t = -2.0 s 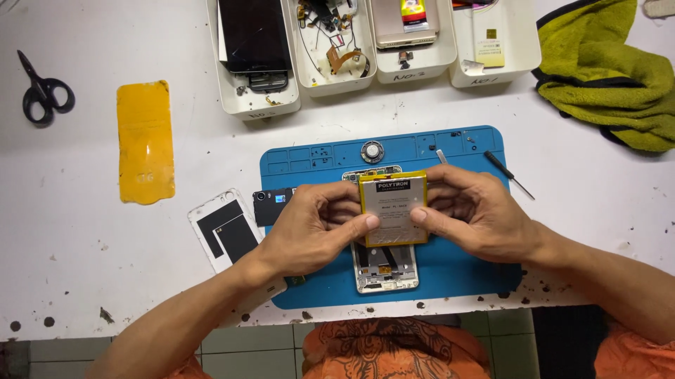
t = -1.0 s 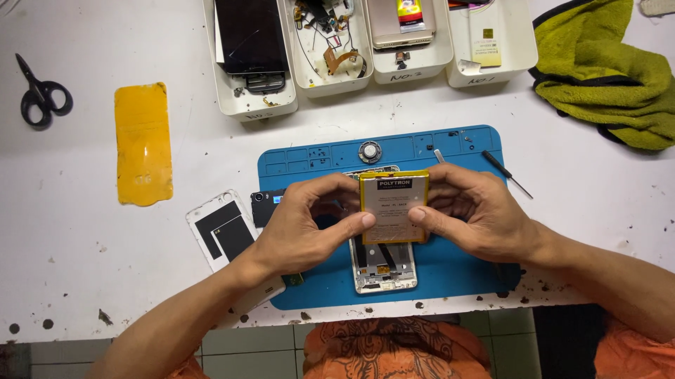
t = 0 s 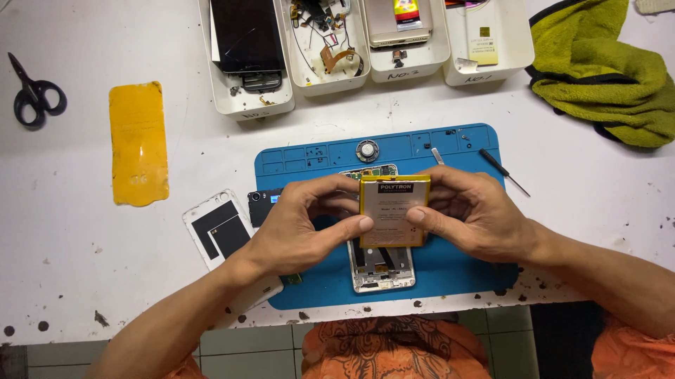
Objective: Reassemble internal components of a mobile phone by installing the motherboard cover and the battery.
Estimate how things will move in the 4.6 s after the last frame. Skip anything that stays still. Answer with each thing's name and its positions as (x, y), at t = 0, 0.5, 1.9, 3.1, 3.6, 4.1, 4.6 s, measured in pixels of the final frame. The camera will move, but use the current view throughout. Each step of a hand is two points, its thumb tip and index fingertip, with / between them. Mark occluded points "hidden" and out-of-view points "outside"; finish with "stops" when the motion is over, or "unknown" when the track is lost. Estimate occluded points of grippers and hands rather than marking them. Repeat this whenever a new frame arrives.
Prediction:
silver phone battery with yellow edges: (393, 212) (394, 216) (385, 219) (390, 232) (391, 235) (397, 224) (420, 181)
left hand: (371, 220)/(379, 196) (376, 223)/(387, 216) (361, 212)/(366, 191) (361, 212)/(365, 197) (363, 214)/(367, 201) (336, 183)/(343, 174) (335, 180)/(339, 167)
right hand: (411, 211)/(397, 188) (412, 211)/(398, 192) (399, 254)/(399, 174) (398, 265)/(398, 191) (399, 269)/(398, 194) (410, 265)/(408, 178) (436, 228)/(438, 132)

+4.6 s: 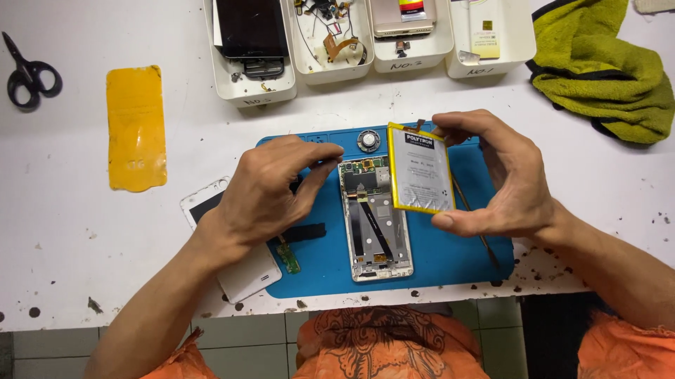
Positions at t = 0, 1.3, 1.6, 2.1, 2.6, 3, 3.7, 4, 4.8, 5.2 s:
silver phone battery with yellow edges: (421, 169) (389, 234) (390, 228) (389, 214) (378, 218) (380, 220) (387, 230) (382, 230) (377, 229) (377, 230)
left hand: (337, 167)/(341, 153) (333, 183)/(354, 178) (335, 186)/(352, 177) (358, 200)/(364, 167) (351, 198)/(356, 191) (356, 200)/(359, 193) (327, 163)/(333, 147) (329, 165)/(336, 153) (345, 194)/(347, 166) (345, 195)/(350, 164)
right hand: (436, 216)/(440, 121) (404, 273)/(394, 193) (406, 267)/(398, 187) (399, 252)/(406, 173) (393, 247)/(387, 179) (391, 247)/(387, 176) (403, 266)/(393, 193) (398, 266)/(388, 195) (394, 271)/(381, 198) (394, 271)/(383, 198)

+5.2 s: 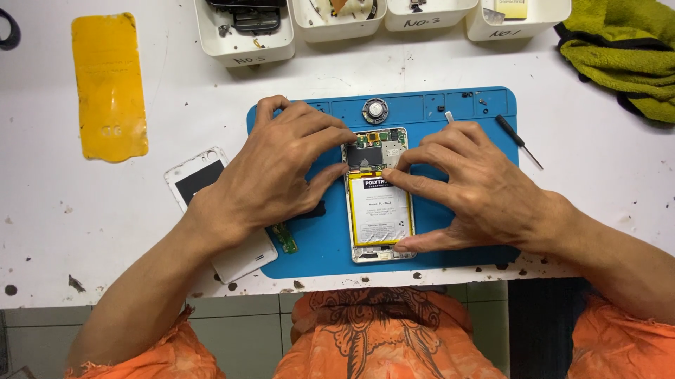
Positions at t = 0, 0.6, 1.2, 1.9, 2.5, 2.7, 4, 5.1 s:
left hand: (346, 170)/(354, 136) (347, 170)/(356, 144) (348, 205)/(364, 183) (344, 240)/(362, 221) (356, 221)/(363, 215) (354, 225)/(363, 213) (342, 221)/(363, 215) (335, 218)/(363, 215)
right hand: (397, 253)/(388, 176) (401, 251)/(390, 174) (400, 258)/(401, 181) (416, 257)/(406, 195) (384, 210)/(381, 163) (384, 211)/(381, 164) (381, 207)/(381, 166) (406, 200)/(377, 167)

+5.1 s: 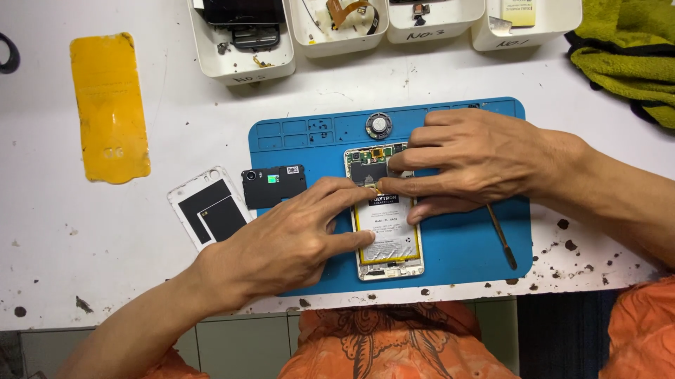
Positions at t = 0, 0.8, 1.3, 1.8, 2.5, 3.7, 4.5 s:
left hand: (340, 238)/(369, 235) (336, 237)/(370, 235) (343, 226)/(369, 217) (372, 226)/(375, 186) (375, 227)/(376, 189) (372, 213)/(369, 194) (370, 212)/(368, 194)
right hand: (412, 218)/(383, 185) (411, 205)/(383, 180) (402, 204)/(395, 182) (399, 202)/(394, 184) (405, 196)/(392, 183) (406, 201)/(395, 186) (402, 205)/(386, 178)

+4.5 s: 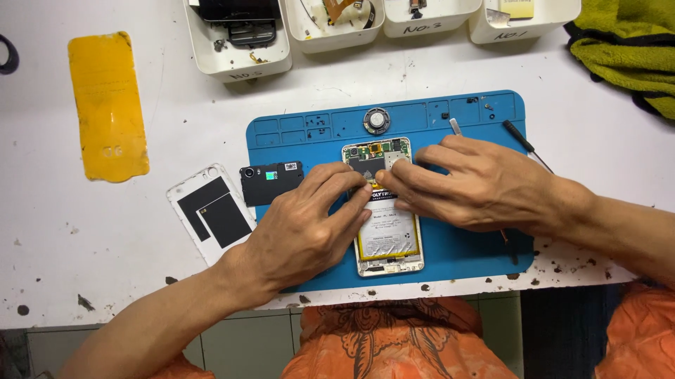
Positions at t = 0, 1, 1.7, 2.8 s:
left hand: (368, 206)/(366, 188) (369, 206)/(370, 179) (370, 198)/(371, 181) (378, 229)/(377, 199)
right hand: (400, 199)/(384, 172) (402, 212)/(384, 176) (398, 213)/(384, 177) (448, 149)/(440, 131)

